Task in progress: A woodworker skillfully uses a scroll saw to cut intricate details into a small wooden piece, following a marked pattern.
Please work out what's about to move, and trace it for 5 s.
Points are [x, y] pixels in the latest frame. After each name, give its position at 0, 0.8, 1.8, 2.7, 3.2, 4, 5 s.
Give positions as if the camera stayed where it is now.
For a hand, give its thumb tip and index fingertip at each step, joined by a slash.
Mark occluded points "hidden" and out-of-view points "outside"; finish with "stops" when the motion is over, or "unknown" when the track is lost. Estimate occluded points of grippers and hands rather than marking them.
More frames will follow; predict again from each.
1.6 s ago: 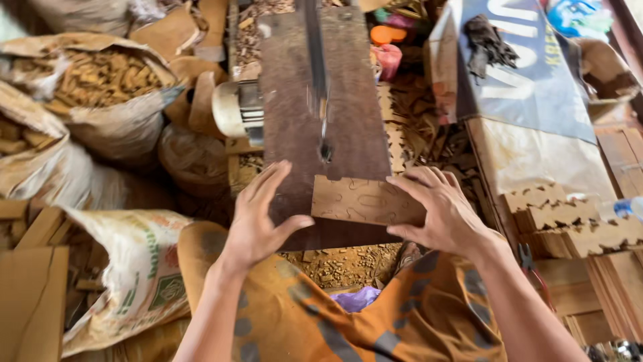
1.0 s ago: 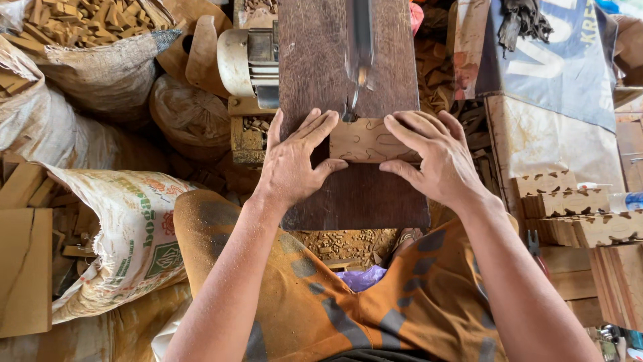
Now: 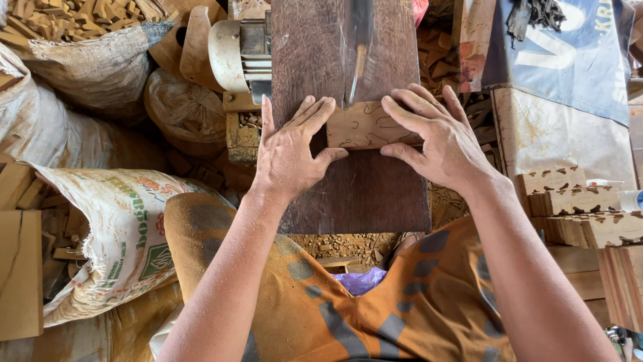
small wooden board with drawn pattern: [377, 124] [386, 100] [364, 72] [347, 70] [344, 89] [340, 88] [332, 164]
left hand: [349, 151]/[333, 100] [351, 155]/[332, 111] [348, 85]/[326, 41] [342, 86]/[313, 21] [341, 109]/[334, 62] [342, 104]/[329, 67] [319, 189]/[314, 134]
right hand: [380, 151]/[383, 96] [332, 138]/[369, 84] [362, 143]/[336, 87] [333, 128]/[374, 76] [341, 132]/[343, 66] [342, 131]/[340, 67] [345, 198]/[366, 146]

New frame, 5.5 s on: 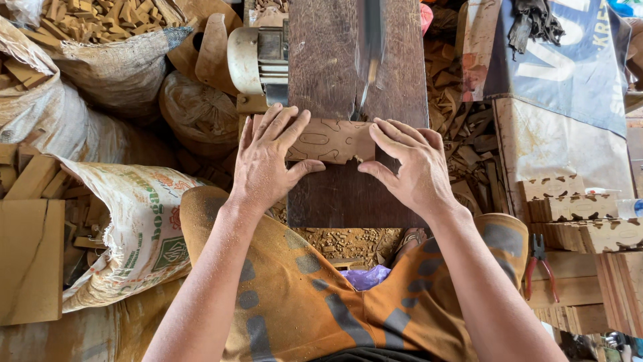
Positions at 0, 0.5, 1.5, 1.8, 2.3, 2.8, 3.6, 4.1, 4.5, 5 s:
small wooden board with drawn pattern: [334, 141] [333, 133] [339, 137] [341, 136] [341, 136] [339, 149] [365, 159] [384, 155] [395, 144] [392, 121]
left hand: [326, 164]/[310, 113] [326, 156]/[309, 107] [337, 162]/[309, 120] [337, 164]/[309, 121] [335, 166]/[308, 123] [294, 199]/[306, 158] [362, 218]/[350, 183] [412, 211]/[389, 183] [345, 104]/[339, 101] [349, 95]/[348, 106]
right hand: [361, 165]/[370, 128] [360, 156]/[368, 117] [367, 148]/[368, 106] [368, 146]/[369, 106] [371, 141]/[368, 102] [399, 130]/[365, 98] [337, 154]/[361, 91] [345, 158]/[350, 79] [363, 157]/[350, 67] [378, 136]/[396, 81]

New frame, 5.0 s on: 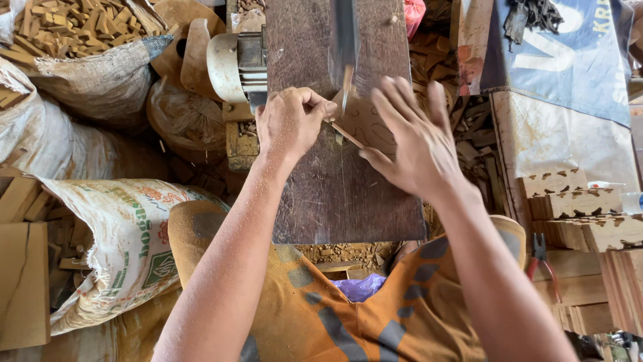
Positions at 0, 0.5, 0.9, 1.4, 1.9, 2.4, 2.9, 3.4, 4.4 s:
small wooden board with drawn pattern: [377, 129] [377, 114] [376, 117] [379, 141] [367, 151] [370, 146] [376, 133] [381, 121] [371, 98]
left hand: [331, 103]/[331, 114] [330, 107]/[326, 117] [331, 104]/[326, 113] [335, 96]/[336, 105] [338, 93]/[335, 100] [341, 90]/[339, 96] [337, 94]/[335, 96] [333, 101]/[333, 95] [335, 105]/[319, 86]
right hand: [361, 147]/[377, 88] [385, 145]/[390, 94] [386, 148]/[392, 99] [373, 180]/[394, 136] [343, 190]/[374, 157] [353, 182]/[377, 150] [376, 172]/[385, 135] [390, 157]/[385, 114] [392, 127]/[381, 96]

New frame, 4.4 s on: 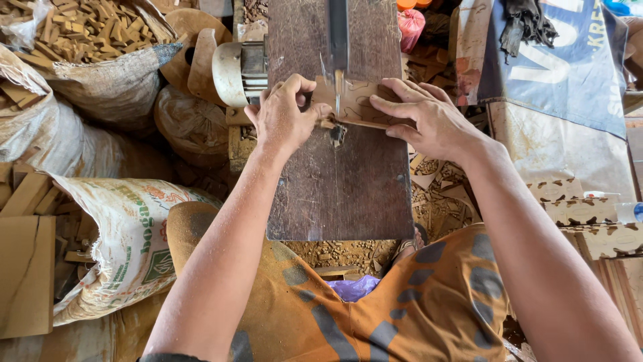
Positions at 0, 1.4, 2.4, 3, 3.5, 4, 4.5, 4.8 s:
small wooden board with drawn pattern: [364, 103] [337, 150] [333, 145] [331, 143] [330, 141] [338, 142] [351, 140] [352, 136]
left hand: [330, 109]/[315, 91] [318, 173]/[296, 131] [314, 161]/[294, 124] [312, 161]/[295, 120] [309, 156]/[296, 113] [314, 188]/[304, 137] [337, 187]/[323, 157] [359, 181]/[338, 165]
right hand: [383, 130]/[373, 101] [349, 172]/[359, 133] [345, 166]/[355, 128] [344, 165]/[355, 127] [341, 164]/[356, 128] [354, 161]/[352, 119] [354, 111]/[343, 96] [343, 104]/[323, 82]

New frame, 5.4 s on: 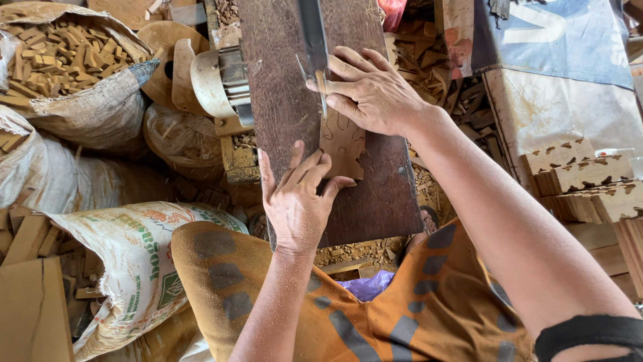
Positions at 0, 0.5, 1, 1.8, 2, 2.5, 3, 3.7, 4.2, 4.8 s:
small wooden board with drawn pattern: [344, 131] [342, 132] [342, 131] [337, 131] [338, 129] [338, 119] [326, 97] [329, 99] [317, 103] [306, 117]
left hand: [352, 177]/[331, 164] [345, 173]/[327, 160] [337, 172]/[322, 156] [326, 169]/[313, 148] [330, 169]/[314, 147] [342, 166]/[322, 149] [349, 150]/[333, 154] [280, 119]/[308, 87] [295, 119]/[292, 109] [301, 146]/[287, 137]
right hand: [332, 98]/[306, 84] [333, 97]/[321, 89] [337, 100]/[328, 85] [342, 103]/[330, 72] [342, 101]/[327, 72] [331, 99]/[324, 91] [339, 150]/[338, 141] [332, 157]/[342, 128] [351, 147]/[340, 115] [358, 121]/[333, 102]

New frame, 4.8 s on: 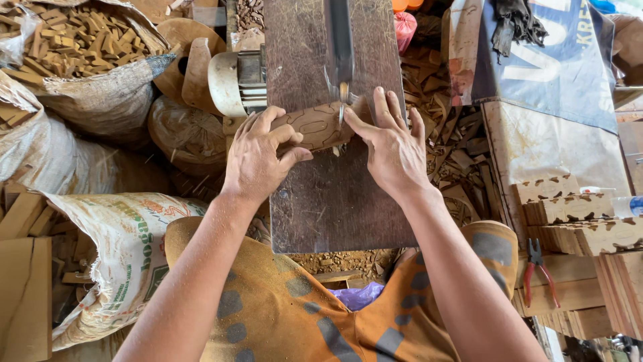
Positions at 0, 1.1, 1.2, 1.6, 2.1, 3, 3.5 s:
small wooden board with drawn pattern: [320, 127] [319, 132] [319, 128] [316, 125] [322, 116] [331, 108] [330, 106]
left hand: [312, 153]/[298, 144] [324, 161]/[313, 148] [320, 161]/[310, 148] [313, 152]/[308, 140] [317, 131]/[310, 117] [334, 119]/[318, 102] [334, 119]/[317, 103]
right hand: [368, 136]/[346, 115] [370, 117]/[333, 108] [363, 126]/[335, 111] [369, 137]/[346, 119] [360, 149]/[358, 128] stops

